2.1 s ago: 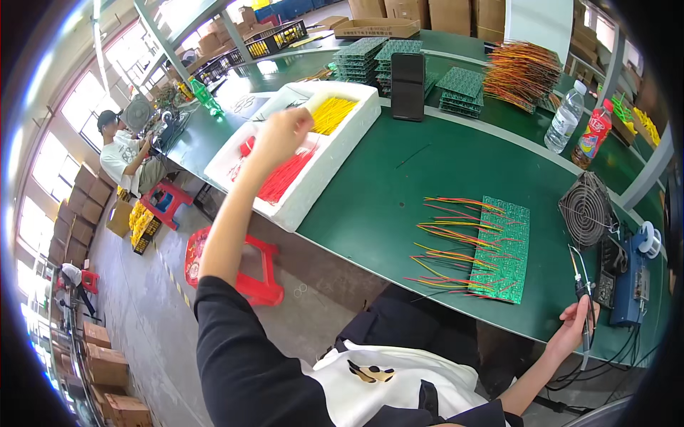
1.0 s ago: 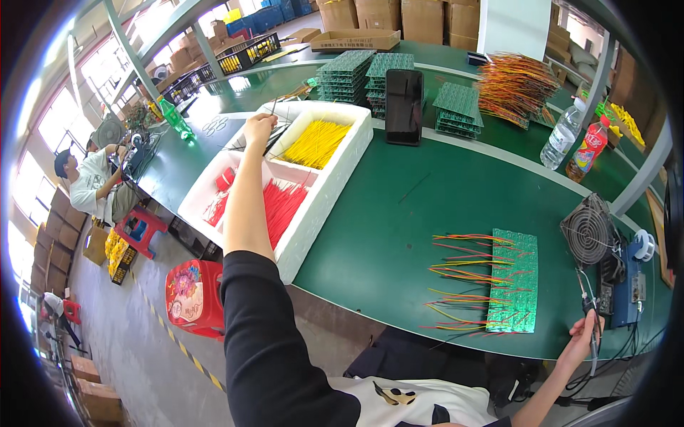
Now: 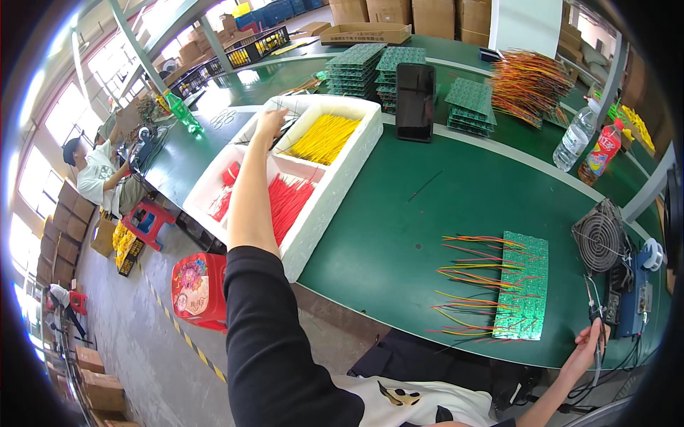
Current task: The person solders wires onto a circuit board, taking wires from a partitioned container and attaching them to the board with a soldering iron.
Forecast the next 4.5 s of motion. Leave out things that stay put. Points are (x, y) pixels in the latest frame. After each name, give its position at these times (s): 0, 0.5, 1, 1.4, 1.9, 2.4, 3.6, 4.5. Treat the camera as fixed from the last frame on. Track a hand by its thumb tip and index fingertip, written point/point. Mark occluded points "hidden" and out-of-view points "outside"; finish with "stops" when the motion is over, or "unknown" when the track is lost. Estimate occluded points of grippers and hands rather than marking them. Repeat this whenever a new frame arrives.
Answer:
soldering iron with solder feed tube: (595, 314) (594, 313) (599, 319) (600, 307) (595, 299) (597, 297) (585, 291) (564, 289)
small bunch of black wires: (284, 113) (274, 106) (364, 142) (495, 215) (496, 214) hidden (500, 215) (505, 243)
left hand: (285, 110)/(286, 118) (281, 111)/(278, 113) (445, 89)/(441, 95) (509, 232)/(502, 233) (497, 219)/(492, 234) (488, 196)/(482, 197) (504, 224)/(501, 223) (510, 247)/(508, 241)
right hand: (601, 321)/(594, 327) (599, 321)/(594, 327) (598, 321)/(597, 325) (599, 306)/(600, 308) (591, 298)/(597, 300) (595, 299)/(599, 301) (586, 293)/(589, 293) (566, 292)/(568, 296)

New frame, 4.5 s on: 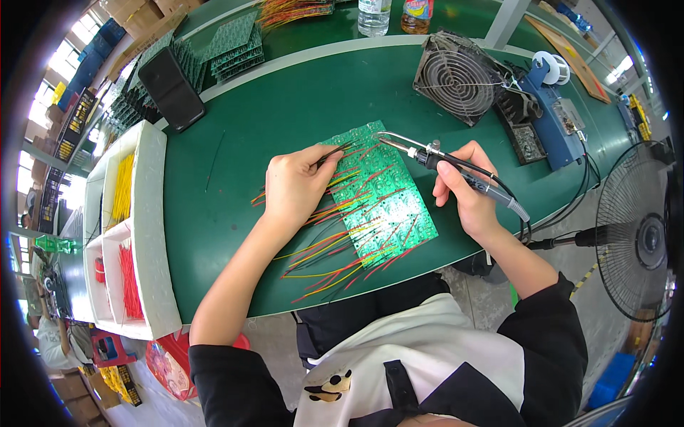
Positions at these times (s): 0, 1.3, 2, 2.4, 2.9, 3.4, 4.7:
soldering iron with solder feed tube: (438, 162) (434, 162) (433, 148) (431, 148) (430, 148) hidden (432, 143)
right hand: (442, 165)/(450, 166) (442, 162)/(448, 167) (437, 149)/(444, 153) stops

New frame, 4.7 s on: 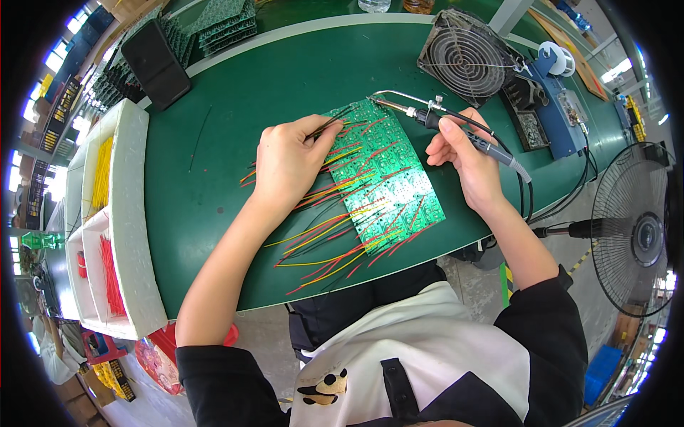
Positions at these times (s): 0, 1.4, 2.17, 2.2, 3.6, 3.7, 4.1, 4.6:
soldering iron with solder feed tube: (438, 122) (444, 123) (449, 119) (449, 119) (466, 141) (458, 126) (458, 137) (454, 135)
small bunch of black wires: (326, 125) (327, 125) (326, 125) (326, 125) (329, 137) stops
left hand: (332, 128)/(326, 125) (334, 128)/(328, 125) (334, 128)/(330, 124) (334, 128)/(330, 124) (339, 138)/(337, 132) (340, 139)/(337, 133) (339, 141)/(339, 135) (335, 143)/(336, 137)
right hand: (446, 122)/(447, 128) (455, 120)/(453, 128) (462, 116)/(456, 125) (462, 116)/(456, 125) (479, 145)/(483, 151) (468, 129)/(472, 137) stops

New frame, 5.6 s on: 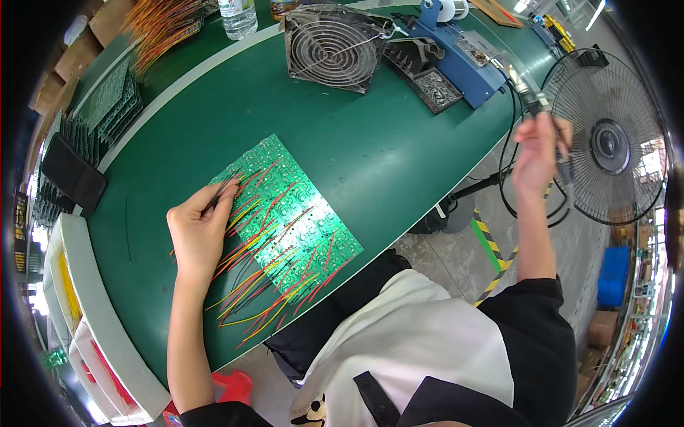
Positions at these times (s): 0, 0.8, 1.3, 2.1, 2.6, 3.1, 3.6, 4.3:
soldering iron with solder feed tube: (537, 113) (386, 127) (350, 138) (344, 135) (345, 139) (341, 141) (346, 138) (348, 134)
small bunch of black wires: (219, 193) (229, 191) (240, 190) stops
right hand: (543, 118)/(540, 122) (403, 129)/(409, 126) (359, 129)/(373, 132) (353, 129)/(365, 133) (355, 130)/(368, 135) (350, 133)/(365, 136) (356, 131)/(370, 135) (360, 125)/(373, 131)

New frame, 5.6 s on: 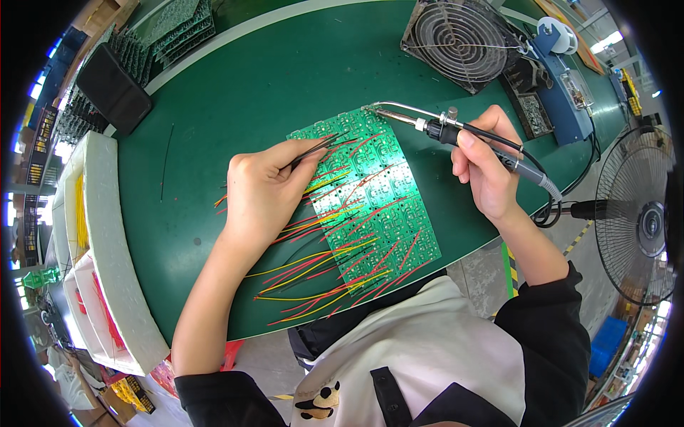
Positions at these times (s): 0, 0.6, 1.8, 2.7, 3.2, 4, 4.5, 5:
soldering iron with solder feed tube: (450, 135) (511, 122) (577, 199) (510, 120) (519, 122) (466, 140) (463, 150) (462, 146)
small bunch of black wires: (313, 151) (314, 149) (294, 142) (303, 145) (292, 147) (298, 149) (292, 153) (299, 146)
left hand: (311, 153)/(312, 145) (314, 150)/(315, 142) (296, 143)/(297, 138) (314, 145)/(311, 143) (302, 152)/(299, 144) (309, 153)/(304, 149) (294, 153)/(294, 144) (305, 149)/(303, 138)
right hand: (464, 131)/(474, 139) (526, 133)/(527, 134) (569, 195)/(576, 194) (502, 119)/(514, 123) (514, 123)/(522, 128) (466, 147)/(473, 141) (464, 159)/(474, 148) (468, 154)/(469, 153)

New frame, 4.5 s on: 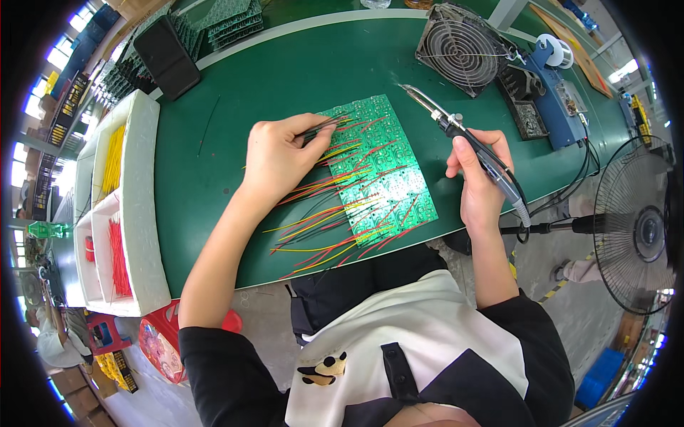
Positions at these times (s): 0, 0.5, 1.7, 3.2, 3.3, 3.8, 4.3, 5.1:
soldering iron with solder feed tube: (458, 133) (458, 130) (435, 148) (507, 133) (515, 131) (511, 130) (515, 131) (501, 144)
small bunch of black wires: (321, 127) (327, 123) (335, 128) (302, 105) (285, 89) (373, 185) (344, 140) (331, 134)
green circuit board with red and yellow wires: (378, 169) (378, 169) (378, 169) (378, 169) (378, 169) (375, 159) (371, 153) (372, 154)
left hand: (322, 127)/(322, 121) (332, 125)/(331, 118) (330, 130)/(334, 119) (304, 110)/(311, 101) (289, 101)/(297, 98) (365, 183)/(367, 179) (349, 147)/(339, 149) (339, 134)/(335, 137)
right hand: (459, 139)/(469, 134) (462, 136)/(464, 138) (444, 150)/(449, 155) (503, 133)/(509, 134) (512, 135)/(515, 137) (510, 133)/(514, 136) (515, 133)/(515, 136) (507, 147)/(506, 150)

